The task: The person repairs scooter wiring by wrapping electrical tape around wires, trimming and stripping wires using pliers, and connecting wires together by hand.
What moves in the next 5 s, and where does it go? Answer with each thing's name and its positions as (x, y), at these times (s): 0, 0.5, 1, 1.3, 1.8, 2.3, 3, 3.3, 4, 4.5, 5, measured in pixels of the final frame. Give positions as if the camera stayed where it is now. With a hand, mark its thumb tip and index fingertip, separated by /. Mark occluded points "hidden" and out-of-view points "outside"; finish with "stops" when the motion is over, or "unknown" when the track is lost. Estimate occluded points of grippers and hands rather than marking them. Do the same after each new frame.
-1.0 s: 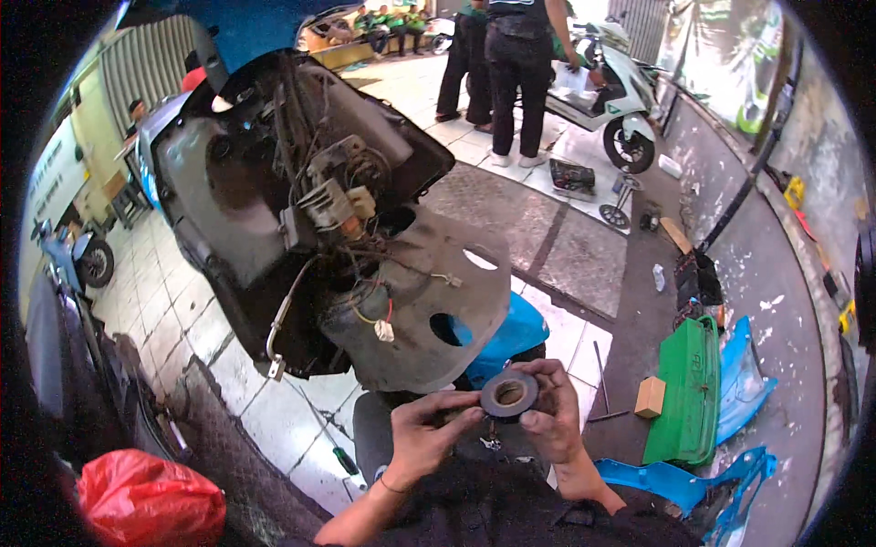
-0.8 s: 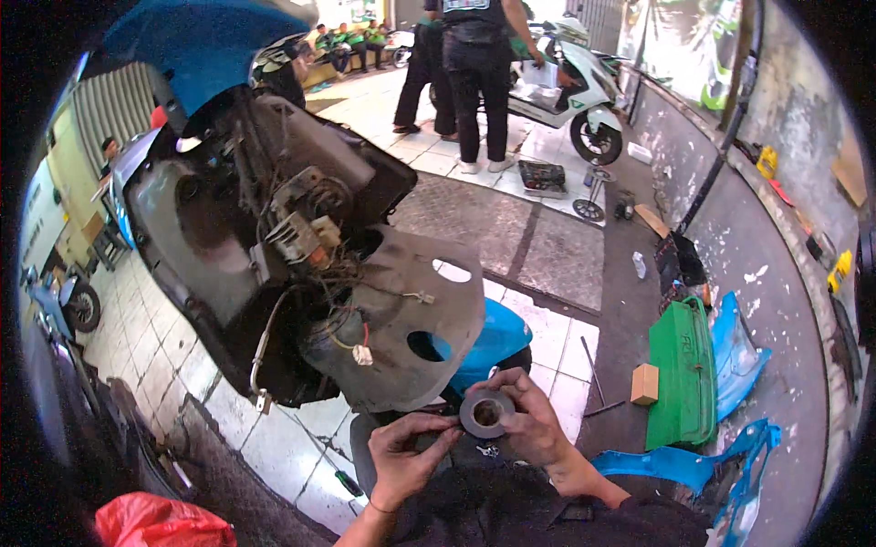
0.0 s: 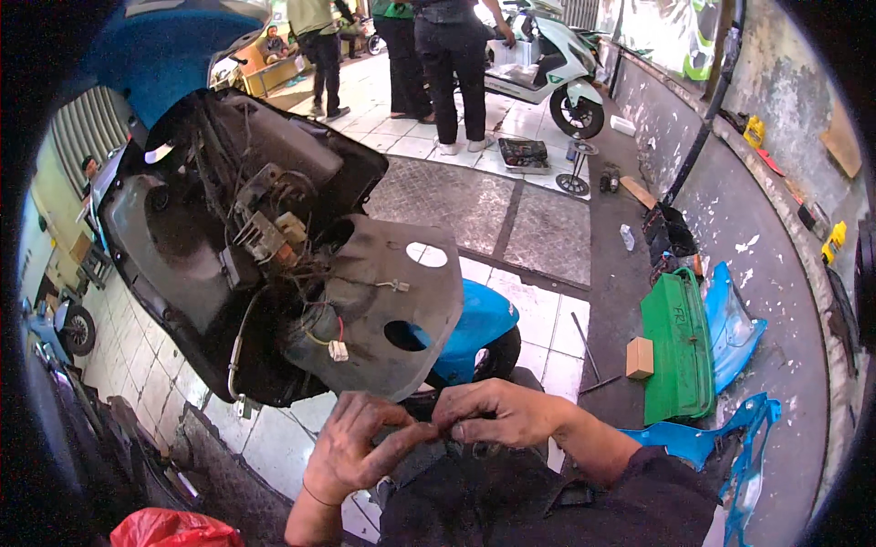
roll of black electrical tape: (453, 425) (397, 330) (318, 308) (320, 307) hidden hidden (329, 300) (329, 304) (335, 306) (345, 287) (360, 296)
left hand: (409, 438)/(430, 420) (314, 354)/(306, 352) (314, 323)/(313, 320) (300, 313)/(313, 320) (293, 315)/(301, 313) (294, 307)/(308, 316) (298, 291)/(311, 296) (295, 290)/(306, 300) (299, 304)/(309, 307) (306, 304)/(319, 308) (311, 308)/(325, 325)
right hand: (453, 432)/(436, 423) (376, 324)/(381, 318) (310, 306)/(329, 297) (311, 309)/(333, 299) (313, 312)/(331, 301) (306, 310)/(328, 301) (321, 289)/(337, 272) (325, 297)/(347, 294) (323, 290)/(335, 273) (328, 288)/(325, 265) (348, 308)/(346, 283)

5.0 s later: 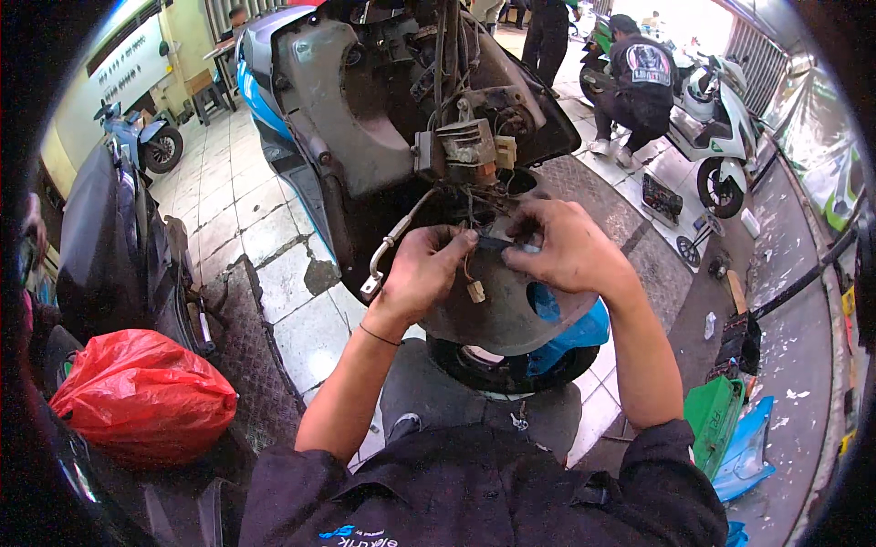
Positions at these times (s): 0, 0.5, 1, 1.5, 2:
roll of black electrical tape: (528, 245) (563, 256) (568, 257) (558, 295) (550, 341)
wires with white plug connector: (472, 284) (474, 285) (480, 283) (487, 281) (495, 279)
left hand: (472, 231)/(474, 253) (480, 230)/(474, 244) (556, 270)/(562, 227) (551, 296)/(551, 279) (514, 333)/(511, 326)
right hand: (515, 249)/(518, 227) (548, 265)/(551, 237) (570, 277)/(561, 240) (577, 297)/(572, 252) (538, 352)/(537, 319)

